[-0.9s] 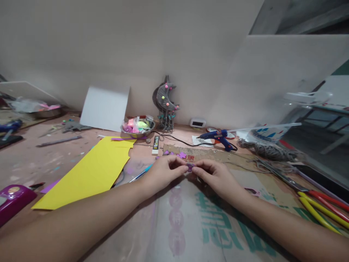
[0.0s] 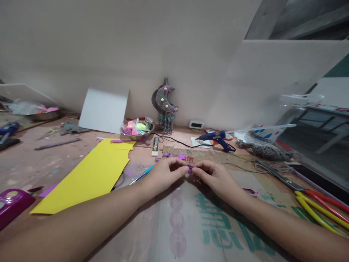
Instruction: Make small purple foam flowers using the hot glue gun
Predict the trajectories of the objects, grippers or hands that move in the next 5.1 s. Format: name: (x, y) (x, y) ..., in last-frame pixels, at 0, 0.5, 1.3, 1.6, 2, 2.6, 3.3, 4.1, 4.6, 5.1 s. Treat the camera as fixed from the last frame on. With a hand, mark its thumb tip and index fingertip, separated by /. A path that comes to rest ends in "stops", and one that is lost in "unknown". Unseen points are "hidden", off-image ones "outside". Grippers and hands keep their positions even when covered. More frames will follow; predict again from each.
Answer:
small purple foam flower with twine attached: (190, 170) (188, 166) (190, 170) (191, 171) (186, 161) (191, 168) (192, 168) (195, 176) (192, 173) (192, 171)
left hand: (189, 167)/(189, 170) (186, 166)/(186, 169) (188, 173)/(187, 176) (189, 171)/(191, 174) (187, 158)/(183, 163) (189, 169)/(189, 171) (190, 170)/(190, 170) (190, 177)/(189, 181) (190, 174)/(189, 178) (188, 170)/(188, 174)
right hand: (192, 168)/(192, 174) (193, 169)/(188, 158) (194, 169)/(192, 173) (194, 168)/(193, 173) (201, 157)/(197, 161) (194, 167)/(191, 172) (193, 168)/(191, 171) (205, 163)/(204, 166) (196, 169)/(196, 177) (195, 169)/(197, 173)

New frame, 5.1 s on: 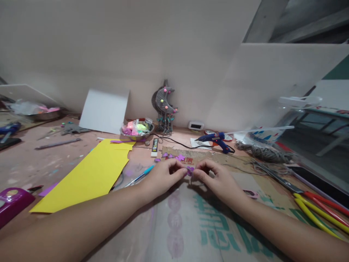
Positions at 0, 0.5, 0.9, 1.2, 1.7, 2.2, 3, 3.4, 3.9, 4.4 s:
right hand: (193, 170)/(195, 174) (192, 173)/(192, 170) (192, 172)/(190, 171) (197, 176)/(195, 178) (213, 155)/(213, 163) (294, 122)/(281, 146) (193, 170)/(191, 174) (194, 169)/(192, 175) (191, 175)/(188, 177) (192, 170)/(192, 178)

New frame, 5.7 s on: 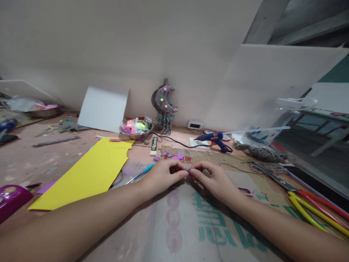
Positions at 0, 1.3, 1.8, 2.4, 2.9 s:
small purple foam flower with twine attached: (189, 172) (185, 164) (184, 166) (183, 162) (183, 160)
blue hot glue gun: (212, 137) hidden (221, 132) (224, 162) (223, 173)
left hand: (187, 173)/(188, 176) (184, 161)/(179, 164) (186, 163)/(176, 163) (185, 159)/(179, 162) (183, 159)/(180, 162)

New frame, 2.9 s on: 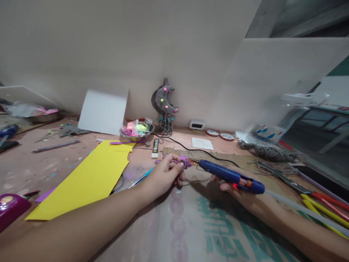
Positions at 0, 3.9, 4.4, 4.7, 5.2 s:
right hand: (215, 183)/(216, 181) (221, 178)/(214, 170) (217, 179)/(209, 169) (213, 184)/(222, 188) (215, 185)/(220, 185)

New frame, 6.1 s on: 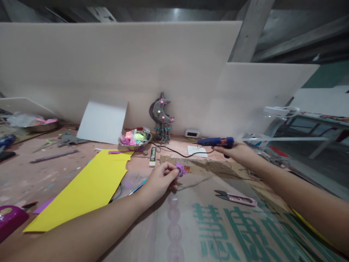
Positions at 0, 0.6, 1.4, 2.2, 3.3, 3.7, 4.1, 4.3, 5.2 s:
blue hot glue gun: (217, 143) (207, 145) stops
right hand: (214, 148)/(217, 150) (207, 151)/(211, 150) (181, 174)/(180, 177) (182, 177)/(181, 161) (189, 176)/(184, 174) (188, 169)/(187, 171) (186, 172)/(186, 166) (189, 170)/(188, 172) (183, 173)/(182, 177)

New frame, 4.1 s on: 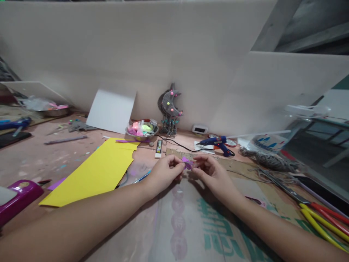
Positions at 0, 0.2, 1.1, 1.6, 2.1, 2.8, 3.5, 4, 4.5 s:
left hand: (187, 164)/(182, 168) (187, 166)/(183, 170) (187, 169)/(186, 172) (192, 173)/(189, 169) (188, 170)/(190, 170) (192, 173)/(192, 167) (188, 168)/(187, 168) (187, 169)/(188, 170) (191, 172)/(190, 172)
right hand: (194, 167)/(193, 161) (197, 166)/(195, 167) (191, 168)/(189, 172) (192, 170)/(188, 170) (191, 170)/(186, 169) (191, 170)/(187, 169) (190, 172)/(186, 172) (190, 171)/(186, 173) (191, 169)/(189, 176)

